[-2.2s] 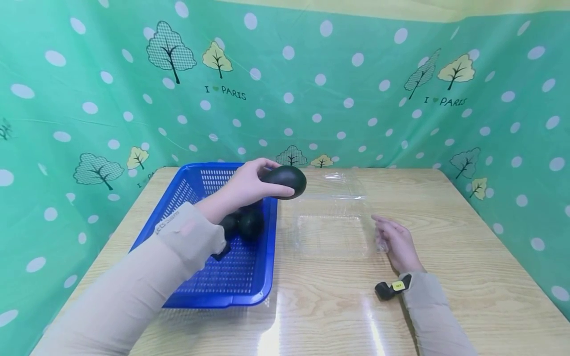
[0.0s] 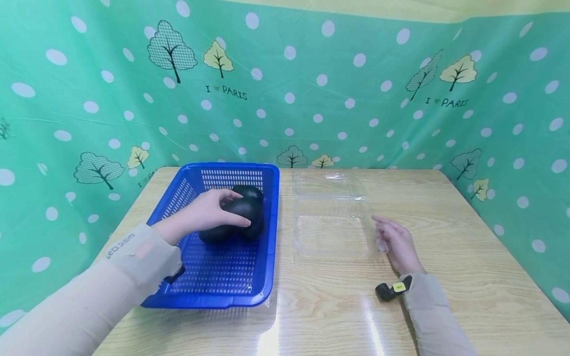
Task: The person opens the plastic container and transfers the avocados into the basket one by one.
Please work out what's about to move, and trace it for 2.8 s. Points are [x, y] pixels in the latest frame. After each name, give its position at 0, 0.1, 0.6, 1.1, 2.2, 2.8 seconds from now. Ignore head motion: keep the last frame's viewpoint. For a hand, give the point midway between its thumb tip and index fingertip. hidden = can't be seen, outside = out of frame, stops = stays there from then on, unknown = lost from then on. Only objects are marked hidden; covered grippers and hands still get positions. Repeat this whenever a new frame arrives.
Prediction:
dark green avocado: [241, 212] [241, 214] [242, 224] [240, 230] [241, 243] [244, 249]
left hand: [240, 211] [239, 213] [238, 225] [240, 231] [240, 244] [240, 250]

